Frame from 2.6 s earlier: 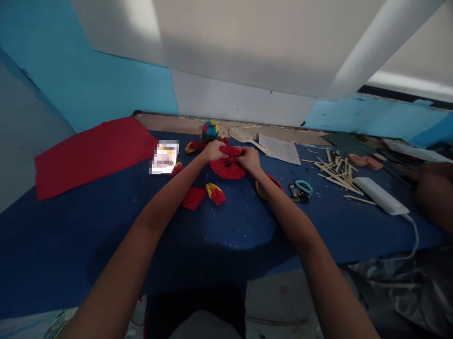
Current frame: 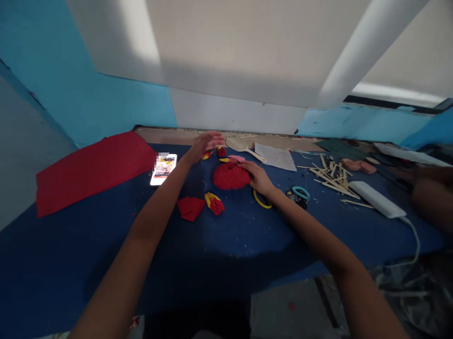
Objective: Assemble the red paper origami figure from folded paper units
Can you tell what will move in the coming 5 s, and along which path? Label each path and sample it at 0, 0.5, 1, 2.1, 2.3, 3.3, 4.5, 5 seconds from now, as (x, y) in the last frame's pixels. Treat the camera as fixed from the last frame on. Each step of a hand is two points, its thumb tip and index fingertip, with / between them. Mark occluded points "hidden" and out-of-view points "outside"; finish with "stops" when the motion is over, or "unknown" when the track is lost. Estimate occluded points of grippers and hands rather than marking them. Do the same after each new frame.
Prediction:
red modular origami ring: (231, 175) (234, 184) (234, 185) (237, 170) (237, 171) (238, 177) (241, 186) (241, 189)
left hand: (216, 132)/(223, 137) (226, 172)/(229, 158) (222, 199)/(228, 168) (222, 201)/(231, 142) (224, 200)/(232, 144) (225, 201)/(234, 152) (226, 212)/(239, 158) (227, 216)/(239, 162)
right hand: (244, 176)/(236, 166) (249, 198)/(245, 167) (242, 205)/(244, 168) (241, 203)/(260, 151) (238, 203)/(261, 154) (236, 205)/(252, 157) (238, 214)/(255, 162) (240, 220)/(253, 168)

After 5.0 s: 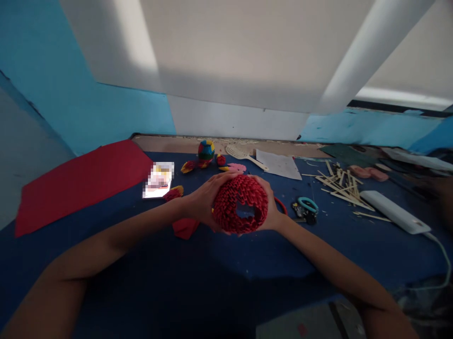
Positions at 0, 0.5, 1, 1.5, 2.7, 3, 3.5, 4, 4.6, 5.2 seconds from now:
red modular origami ring: (241, 204) (241, 201) (240, 204) (239, 204) (240, 195) (237, 178) (227, 182) (223, 183) stops
left hand: (224, 236)/(237, 175) (224, 234)/(238, 174) (224, 234)/(236, 178) (224, 232)/(236, 179) (231, 224)/(236, 171) (228, 179)/(226, 163) (226, 178)/(220, 177) (213, 181)/(208, 185) (216, 173)/(219, 172) (216, 171)/(219, 171)
right hand: (240, 239)/(254, 181) (239, 237)/(257, 180) (238, 230)/(254, 185) (239, 224)/(248, 185) (235, 223)/(243, 174) (240, 208)/(247, 164) (237, 176)/(235, 184) (232, 185)/(228, 182) (222, 172)/(219, 171) (224, 172)/(220, 171)

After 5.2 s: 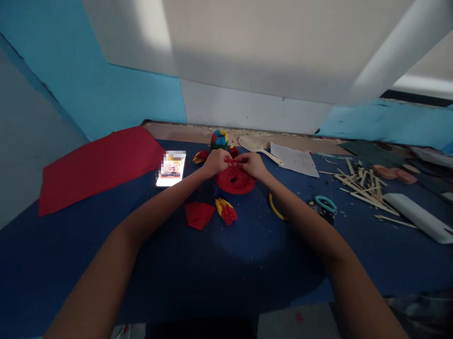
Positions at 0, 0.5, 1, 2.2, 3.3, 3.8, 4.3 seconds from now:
right hand: (237, 165)/(232, 163) (239, 165)/(237, 164) (238, 168)/(237, 164) (238, 165)/(234, 163) (241, 166)/(241, 166) (238, 167)/(238, 159) (241, 165)/(238, 162)

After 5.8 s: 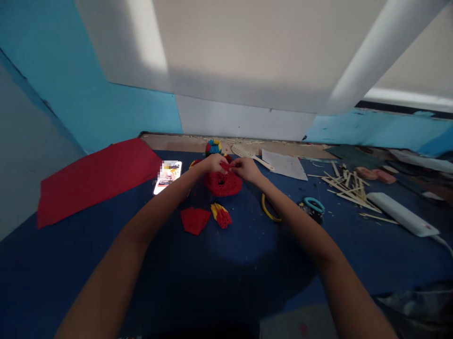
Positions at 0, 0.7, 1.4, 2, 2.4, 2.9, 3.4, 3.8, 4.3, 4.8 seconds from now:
left hand: (227, 174)/(228, 170) (224, 175)/(223, 172) (224, 177)/(220, 174) (223, 176)/(220, 174) (221, 172)/(213, 172) stops

